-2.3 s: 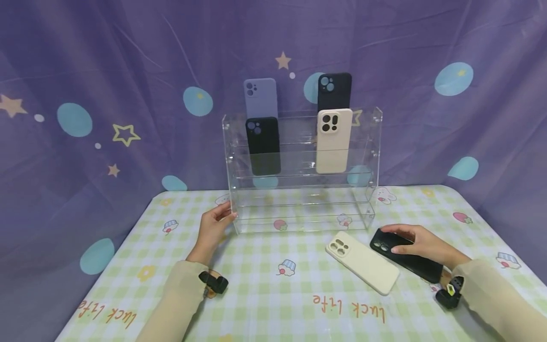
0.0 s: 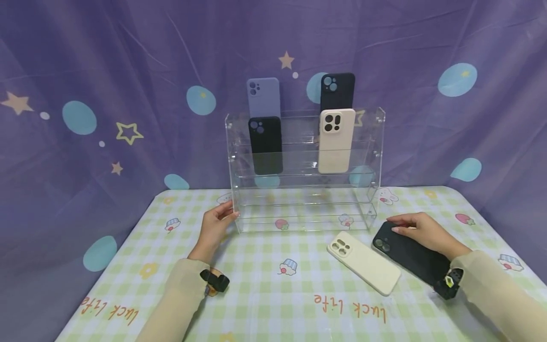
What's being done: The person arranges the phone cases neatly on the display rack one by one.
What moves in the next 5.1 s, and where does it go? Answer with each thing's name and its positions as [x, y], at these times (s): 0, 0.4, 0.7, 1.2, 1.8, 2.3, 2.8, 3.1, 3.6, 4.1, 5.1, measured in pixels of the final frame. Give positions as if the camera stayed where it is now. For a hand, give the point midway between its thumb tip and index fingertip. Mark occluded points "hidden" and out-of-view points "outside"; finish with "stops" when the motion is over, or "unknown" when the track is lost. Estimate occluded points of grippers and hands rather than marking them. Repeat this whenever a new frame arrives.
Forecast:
black phone case: [411, 254] [411, 243] [396, 228] [351, 208] [305, 184] [280, 163] [272, 155] [265, 164] [264, 174] stops
right hand: [384, 224] [386, 215] [377, 197] [344, 178] [306, 156] [286, 137] [280, 134] [270, 144] [267, 156] [267, 160] [292, 181]

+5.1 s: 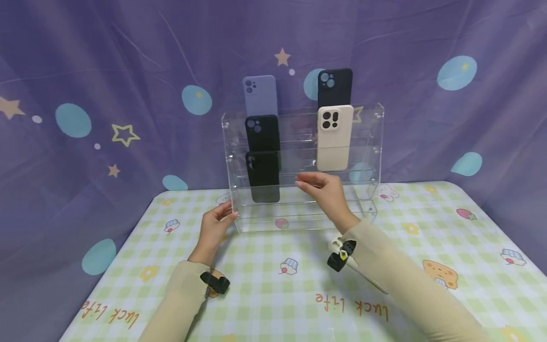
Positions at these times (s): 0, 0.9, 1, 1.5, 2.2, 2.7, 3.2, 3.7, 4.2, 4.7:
cream white phone case: [359, 267] [359, 267] [359, 267] [366, 261] [363, 263] [368, 252] [362, 210] [347, 163] [341, 152] [336, 163]
right hand: [291, 180] [340, 229] [340, 231] [333, 241] [333, 235] [342, 216] [352, 175] [352, 129] [348, 124] [341, 139]

